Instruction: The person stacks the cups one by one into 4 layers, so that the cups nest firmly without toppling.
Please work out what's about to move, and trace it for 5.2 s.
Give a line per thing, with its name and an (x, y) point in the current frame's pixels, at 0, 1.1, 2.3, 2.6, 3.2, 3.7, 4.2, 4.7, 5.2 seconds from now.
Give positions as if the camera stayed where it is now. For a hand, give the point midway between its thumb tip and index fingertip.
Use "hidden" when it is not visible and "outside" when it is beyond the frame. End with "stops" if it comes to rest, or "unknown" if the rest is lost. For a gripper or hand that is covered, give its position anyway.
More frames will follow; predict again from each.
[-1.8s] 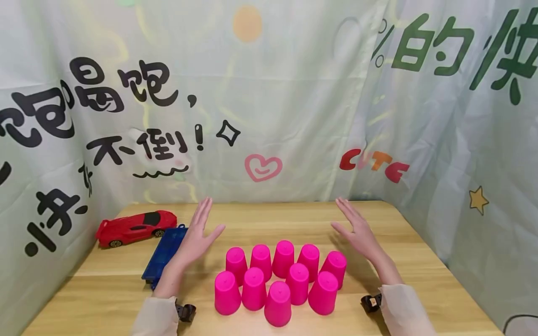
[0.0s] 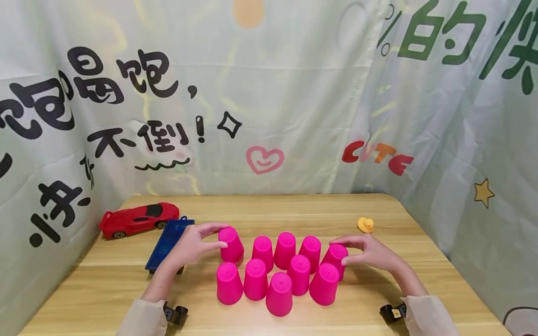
pink plastic cup: (230, 245) (255, 210) stops
pink plastic cup: (335, 259) (337, 258) (337, 260) (337, 260) (341, 253) (334, 219) (301, 208) (283, 209) (275, 213)
left hand: (232, 236) (257, 206) (259, 205) (259, 205) (241, 191) (231, 219) (231, 264) (232, 274) (234, 274)
right hand: (343, 254) (342, 254) (342, 255) (342, 255) (350, 246) (347, 218) (313, 205) (291, 204) (280, 207)

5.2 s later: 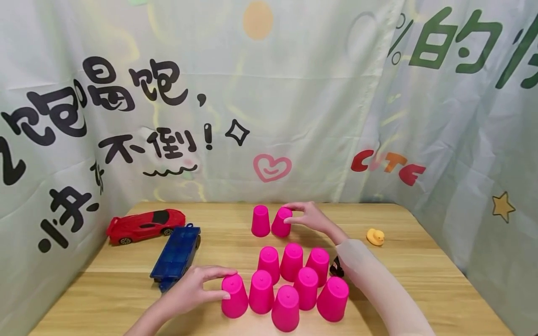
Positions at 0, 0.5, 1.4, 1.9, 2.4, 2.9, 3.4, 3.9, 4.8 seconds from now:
pink plastic cup: (235, 296) (234, 295) (224, 282) (236, 222) (290, 203) (307, 212) (306, 217) (306, 223) (302, 222)
left hand: (239, 285) (239, 285) (226, 275) (233, 217) (292, 196) (316, 205) (319, 212) (320, 218) (311, 215)
right hand: (287, 215) (285, 214) (318, 209) (340, 242) (343, 281) (340, 294) stops

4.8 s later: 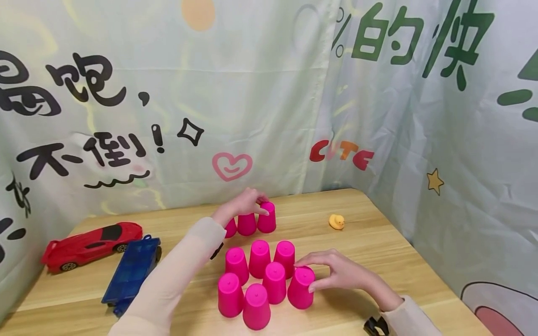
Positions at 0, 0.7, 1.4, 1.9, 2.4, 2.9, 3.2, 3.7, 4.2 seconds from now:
pink plastic cup: (301, 287) (308, 285) (312, 216) (293, 211) (287, 216) stops
left hand: (274, 210) (265, 187) (229, 249) (228, 264) (228, 280) (233, 281) (235, 282) (235, 283) (230, 282)
right hand: (306, 281) (316, 280) (327, 217) (303, 205) (293, 208) (290, 205) (289, 205) (289, 206) (294, 202)

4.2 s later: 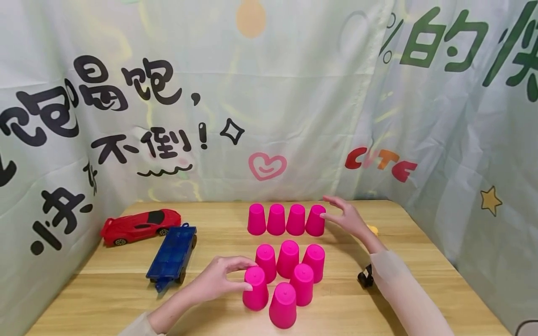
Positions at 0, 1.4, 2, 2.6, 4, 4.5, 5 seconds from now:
pink plastic cup: (256, 288) (265, 194) (267, 196) stops
pink plastic cup: (314, 261) (315, 262) (316, 261) (315, 261) (333, 224) (321, 200) (314, 197)
left hand: (260, 278) (265, 186) (269, 187) (270, 186) (261, 228) (271, 251) (273, 255)
right hand: (327, 207) (319, 255) (319, 255) (319, 256) (346, 224) (333, 196) (323, 189)

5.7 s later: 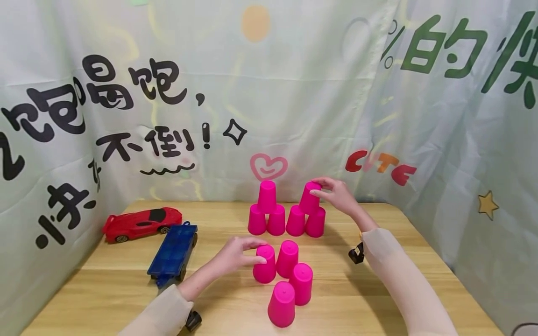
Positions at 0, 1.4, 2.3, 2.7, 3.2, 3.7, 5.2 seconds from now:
pink plastic cup: (264, 263) (262, 258) (281, 190) (291, 189) (291, 191) (293, 196) (290, 196)
pink plastic cup: (301, 284) (301, 284) (302, 284) (302, 285) (309, 289) stops
left hand: (271, 254) (267, 249) (282, 183) (300, 182) (302, 184) (305, 190) (297, 188)
right hand: (316, 188) (326, 215) (306, 276) (306, 278) (315, 283) stops

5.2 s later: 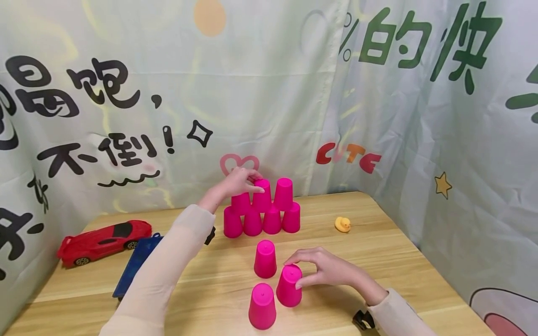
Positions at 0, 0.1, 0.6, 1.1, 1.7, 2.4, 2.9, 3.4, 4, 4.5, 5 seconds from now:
pink plastic cup: (289, 286) (289, 286) (295, 279) (307, 223) (295, 179) (277, 169) stops
pink plastic cup: (262, 306) (262, 306) (262, 306) (262, 306) (262, 306) (258, 306) (257, 305) (257, 305) (252, 297) (223, 232) (229, 184)
left hand: (268, 186) (268, 185) (258, 172) (257, 232) (266, 289) (266, 295) (264, 295) (264, 295) (256, 283) (221, 222) (229, 171)
right hand: (294, 280) (294, 280) (302, 273) (323, 224) (311, 176) (287, 158) (280, 156) (277, 155) (294, 158) (286, 203) (269, 240)

